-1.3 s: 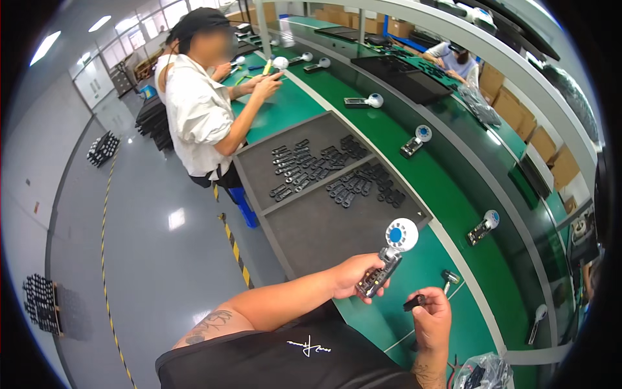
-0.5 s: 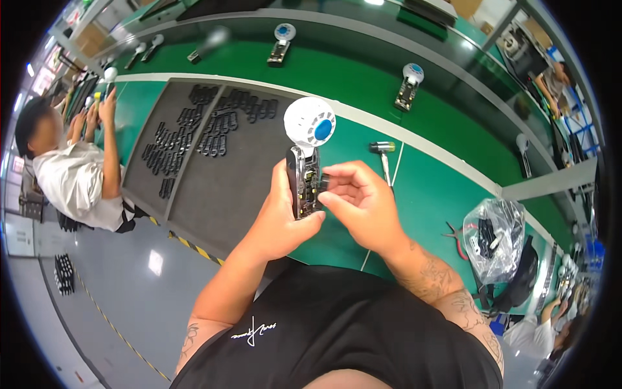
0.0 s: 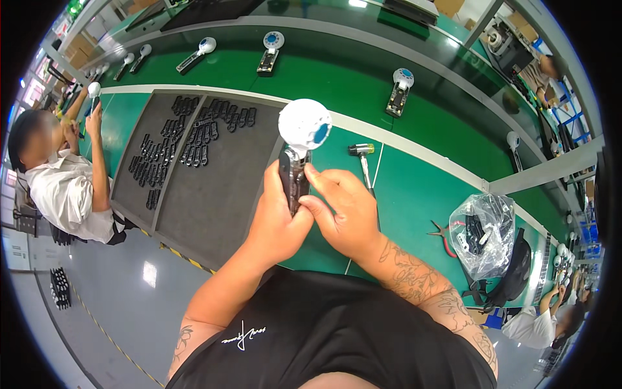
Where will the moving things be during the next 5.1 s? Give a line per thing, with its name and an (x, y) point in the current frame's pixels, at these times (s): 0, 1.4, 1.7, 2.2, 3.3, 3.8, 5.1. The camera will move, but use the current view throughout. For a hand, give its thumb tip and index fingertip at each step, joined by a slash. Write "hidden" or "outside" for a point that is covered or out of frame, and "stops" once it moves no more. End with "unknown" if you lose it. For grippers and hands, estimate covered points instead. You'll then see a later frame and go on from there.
handheld fan with white head and black handle: (299, 156) (295, 152) (298, 159) (321, 183) (311, 159) (306, 160) (389, 87)
small black plastic cover: (301, 185) (291, 177) (305, 194) (324, 220) (325, 198) (316, 192) hidden
small mallet with yellow and black head: (365, 169) (426, 260) (416, 291) (369, 224) (395, 195) stops
left hand: (306, 208)/(296, 164) (296, 213)/(299, 164) (303, 237)/(311, 173) (325, 245)/(331, 203) (330, 205)/(338, 180) (318, 209)/(324, 183) (327, 150)/(327, 127)
right hand: (312, 199)/(314, 174) (358, 218)/(343, 193) (363, 244)/(359, 214) (375, 246)/(375, 225) (404, 224)/(403, 208) (393, 224)/(391, 214) (398, 213)/(394, 206)

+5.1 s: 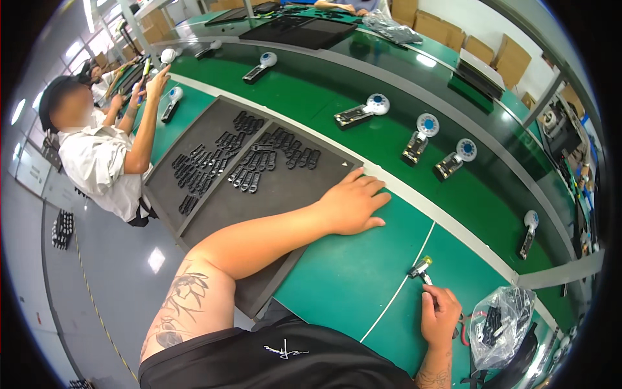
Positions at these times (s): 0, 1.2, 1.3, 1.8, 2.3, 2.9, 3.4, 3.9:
left hand: (377, 219)/(383, 195) (365, 289)/(371, 288) (361, 284)/(369, 282) (353, 273)/(363, 269) (344, 266)/(356, 262) (350, 265)/(354, 261) (340, 258)/(334, 249) (338, 256)/(323, 248)
right hand: (426, 298)/(424, 291) (407, 290)/(406, 284) (406, 288)/(405, 282) (396, 284)/(394, 277) (388, 277)/(387, 269) (386, 278)/(385, 270) (378, 267)/(386, 273) (387, 271)/(395, 287)

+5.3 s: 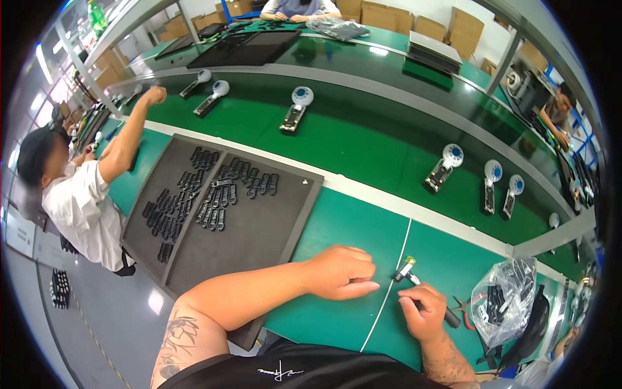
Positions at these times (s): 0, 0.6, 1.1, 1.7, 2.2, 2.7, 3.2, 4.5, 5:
left hand: (370, 282)/(352, 281) (371, 286)/(373, 282) (362, 305)/(387, 299) (353, 294)/(370, 286) (337, 272)/(340, 270) (328, 255)/(339, 252) (333, 256)/(345, 252) (329, 269)/(336, 262) (326, 267)/(331, 262)
right hand: (401, 301)/(399, 297) (400, 298)/(397, 287) (391, 301)/(386, 291) (402, 289)/(396, 281) (398, 282)/(389, 287) (384, 279)/(378, 283) (402, 276)/(395, 278) (383, 282)/(378, 279) (377, 281)/(373, 278)

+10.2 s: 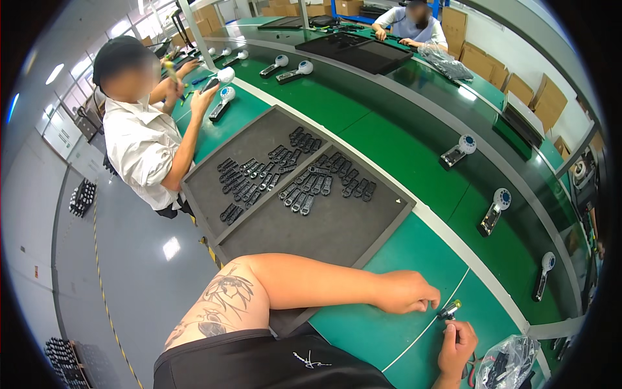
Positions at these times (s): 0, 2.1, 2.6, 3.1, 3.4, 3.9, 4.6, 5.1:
handheld fan with white head and black handle: (295, 71) (295, 71) (295, 71) (295, 71) (338, 81) (341, 74) (398, 255) (443, 270)
left hand: (418, 308)/(429, 304) (427, 306)/(420, 304) (434, 201)/(424, 200) (303, 106)/(295, 100) (314, 101)/(303, 92) (304, 84)/(310, 84) (340, 181)/(341, 164) (426, 303)/(431, 291)
right hand: (449, 328)/(446, 327) (450, 328)/(446, 326) (445, 325)/(442, 323) (429, 322)/(427, 319) (422, 324)/(422, 320) (415, 312)/(415, 306) (415, 310)/(415, 305) (424, 304)/(436, 294)

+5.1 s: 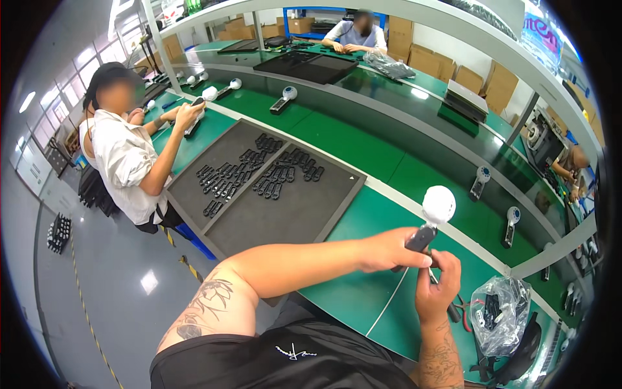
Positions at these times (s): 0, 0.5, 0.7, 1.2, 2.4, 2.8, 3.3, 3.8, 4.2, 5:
small mallet with yellow and black head: (433, 282) (433, 282) (433, 282) (433, 282) (433, 282) (433, 282) (433, 282) (433, 282) (449, 255) (427, 238)
handheld fan with white head and black handle: (429, 223) (416, 229) (418, 221) (415, 218) (408, 212) (403, 213) (416, 213) (418, 213) (410, 208) (409, 210)
small black plastic cover: hidden (427, 260) (434, 256) (409, 244) (408, 250) (399, 251) (412, 244) (403, 236) (401, 229) (401, 231)
left hand: (422, 263)/(424, 254) (409, 259)/(417, 248) (401, 257)/(417, 235) (398, 261)/(409, 219) (394, 224)/(407, 234) (389, 223)/(400, 237) (398, 247)/(409, 225) (396, 254)/(409, 226) (397, 245)/(410, 221) (397, 246)/(408, 223)
right hand: (421, 266)/(428, 250) (424, 270)/(433, 253) (434, 259)/(445, 242) (406, 249)/(415, 237) (409, 252)/(417, 237) (397, 258)/(404, 240) (407, 250)/(415, 236) (413, 255)/(419, 239) (443, 269)/(448, 258) (425, 251)/(423, 232)

